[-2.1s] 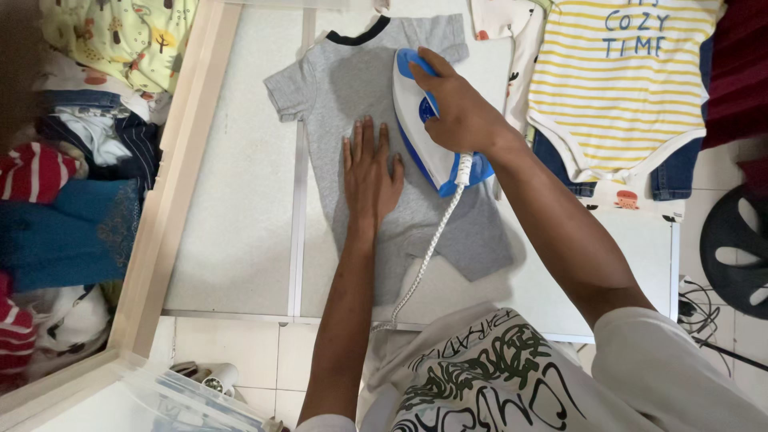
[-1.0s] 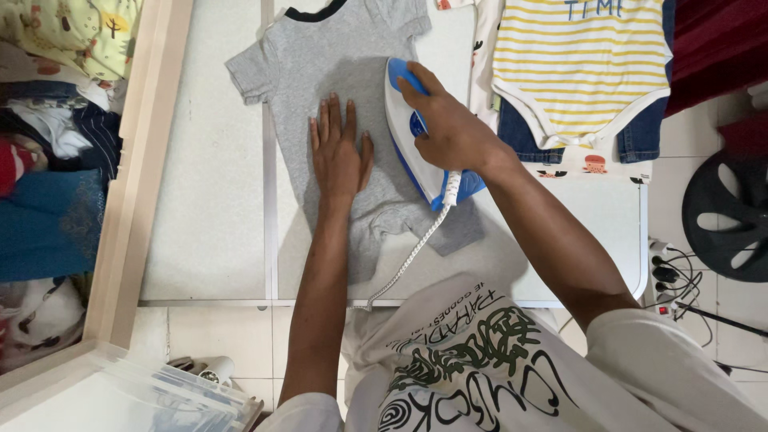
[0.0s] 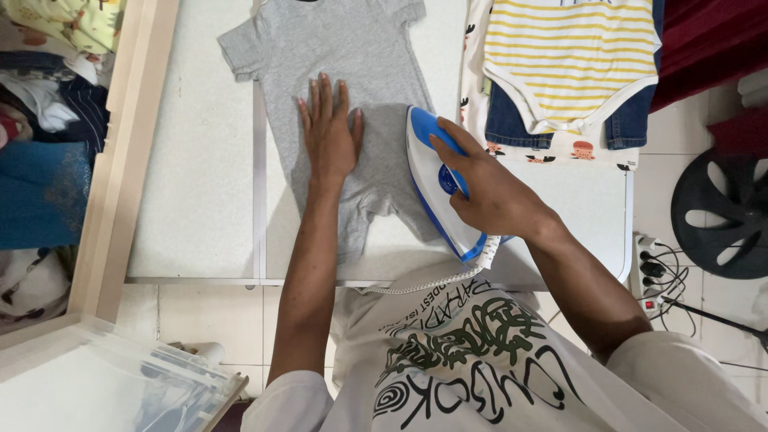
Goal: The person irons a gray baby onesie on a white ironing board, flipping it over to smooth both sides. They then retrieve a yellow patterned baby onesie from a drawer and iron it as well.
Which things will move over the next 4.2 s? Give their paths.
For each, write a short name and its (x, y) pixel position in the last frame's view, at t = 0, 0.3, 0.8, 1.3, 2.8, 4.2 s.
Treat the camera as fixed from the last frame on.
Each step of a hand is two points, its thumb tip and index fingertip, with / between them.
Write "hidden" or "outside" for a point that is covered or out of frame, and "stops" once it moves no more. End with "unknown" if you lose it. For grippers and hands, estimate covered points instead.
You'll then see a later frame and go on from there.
blue and white iron: (445, 182) (438, 181) (450, 208) (428, 201) (303, 95) (319, 120)
gray Converse baby onesie: (350, 110) (347, 110) (350, 89) (339, 101) stops
left hand: (358, 112)/(340, 84) (386, 114)/(379, 81) (381, 90)/(372, 56) (351, 138)/(340, 105) (292, 213)/(277, 185) (335, 133)/(316, 68)
right hand: (464, 197)/(430, 137) (457, 195)/(423, 137) (473, 229)/(428, 172) (452, 217)/(398, 165) (293, 83)/(266, 24) (376, 109)/(346, 79)

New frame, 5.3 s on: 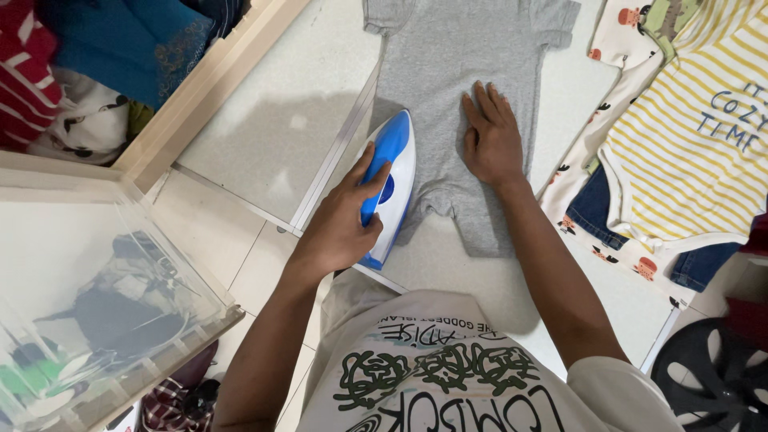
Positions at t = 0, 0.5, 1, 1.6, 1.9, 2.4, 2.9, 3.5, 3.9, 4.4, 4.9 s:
blue and white iron: (384, 190) (379, 151) (380, 165) (387, 141) (399, 103) (415, 69) (407, 27) (380, 33) (369, 24) (305, 21) (280, 44)
left hand: (374, 221)/(390, 164) (374, 178)/(385, 119) (383, 187)/(383, 131) (386, 155)/(387, 101) (398, 114)/(403, 55) (418, 79)/(422, 24) (403, 32)/outside (369, 54)/outside (356, 71)/outside (305, 102)/(294, 55) (285, 123)/(272, 96)
right hand: (474, 128)/(466, 95) (472, 131)/(465, 95) (474, 128)/(465, 94) (473, 127)/(465, 93) (468, 139)/(469, 97) (473, 105)/(486, 58) (474, 99)/(488, 60) (476, 98)/(490, 58) (475, 96)/(487, 58) (472, 96)/(481, 56) (471, 97)/(480, 60)

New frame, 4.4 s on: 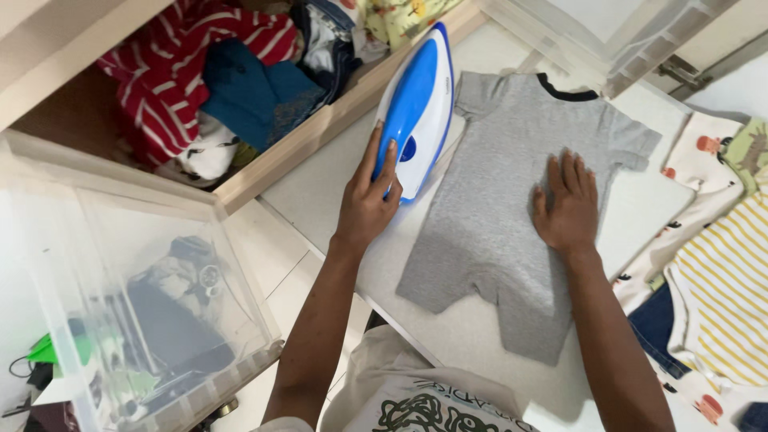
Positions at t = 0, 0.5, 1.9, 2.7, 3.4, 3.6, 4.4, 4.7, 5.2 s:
blue and white iron: (414, 118) (387, 130) (367, 183) (363, 194) stops
gray Converse baby onesie: (518, 206) (518, 206) (518, 206) (518, 206) (520, 206) (512, 207) (493, 180) (499, 206) (502, 213)
left hand: (390, 172)/(395, 138) (368, 184)/(367, 165) (370, 237)/(314, 232) (426, 285)/(420, 253) (415, 276)/(420, 265) (409, 273)/(413, 261) (500, 302)/(517, 292) (535, 326)/(548, 316) (536, 359)/(551, 334)
right hand: (538, 190)/(554, 158) (537, 191)/(552, 160) (544, 193)/(556, 163) (499, 174)/(508, 139) (480, 119)/(479, 112) (489, 103)/(487, 101) (606, 100)/(601, 92) (612, 160)/(598, 165) (639, 175)/(647, 177)

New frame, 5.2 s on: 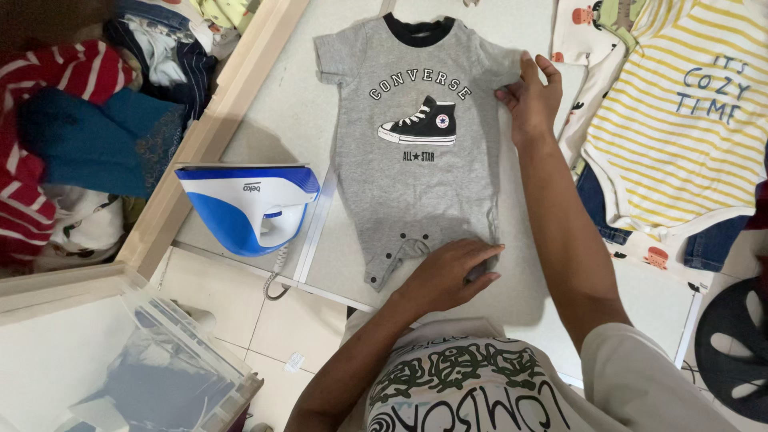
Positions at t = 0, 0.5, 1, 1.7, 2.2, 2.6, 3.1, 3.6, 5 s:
blue and white iron: (248, 206) (248, 206) (248, 206) (248, 206) (248, 206) (248, 206) (248, 206) (248, 206) (330, 205)
left hand: (494, 277)/(499, 248) (367, 248)/(373, 229) (374, 255)/(363, 229) (420, 223)/(370, 183) (373, 238)/(346, 210) (355, 254)/(343, 238) (413, 263)/(405, 232) (354, 265)/(342, 250) (332, 248)/(290, 209)
right hand: (525, 60)/(535, 59) (519, 47)/(544, 23) (448, 90)/(456, 57) (380, 182)/(379, 115) (375, 189)/(376, 118) (376, 187)/(378, 116) (377, 186)/(379, 116) (377, 183)/(380, 114) (375, 169)/(377, 113)

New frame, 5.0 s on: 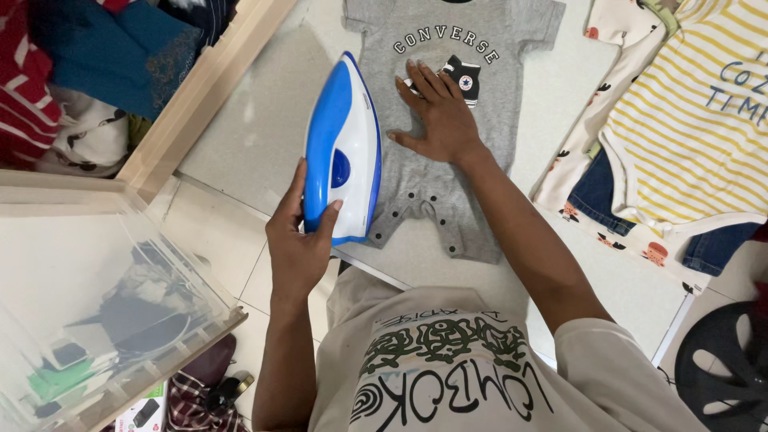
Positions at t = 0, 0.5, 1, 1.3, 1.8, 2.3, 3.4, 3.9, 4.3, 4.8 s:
blue and white iron: (342, 156) (359, 171) (364, 163) (371, 145) (386, 109) (398, 60) (390, 102) (374, 160) (366, 186) (372, 179)
left hand: (337, 203)/(301, 158) (362, 211)/(337, 154) (371, 189)/(363, 121) (371, 157)/(375, 96) (382, 114)/(393, 46) (396, 59)/outside (387, 108)/(404, 40) (373, 171)/(385, 109) (367, 204)/(371, 148) (370, 193)/(377, 138)
right hand: (390, 137)/(400, 80) (397, 134)/(399, 84) (406, 165)/(413, 117) (406, 165)/(412, 117) (410, 168)/(417, 118) (409, 167)/(417, 115) (426, 162)/(431, 111) (423, 158)/(427, 107) (411, 157)/(429, 108) (413, 164)/(432, 115)

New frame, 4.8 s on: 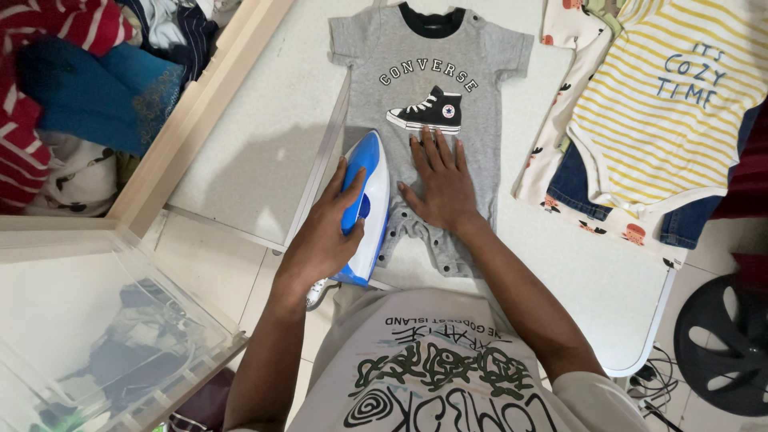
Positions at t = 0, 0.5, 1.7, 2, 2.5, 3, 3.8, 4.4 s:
blue and white iron: (361, 209) (373, 164) (374, 157) (360, 174) (361, 177) (396, 131) (394, 103) (398, 90)
gray Converse baby onesie: (422, 139) (422, 139) (439, 123) (433, 128) stops
left hand: (361, 222)/(364, 168) (374, 170)/(374, 115) (371, 161)/(377, 104) (357, 188)/(359, 131) (355, 186)/(358, 129) (391, 130)/(398, 71) (413, 108)/(406, 34) (403, 90)/(410, 23)
right hand: (401, 187)/(416, 137) (415, 193)/(421, 141) (457, 129)/(476, 89) (408, 163)/(428, 113) (388, 212)/(416, 143) (435, 167)/(457, 111) (438, 64)/(431, 27) (436, 65)/(429, 27)

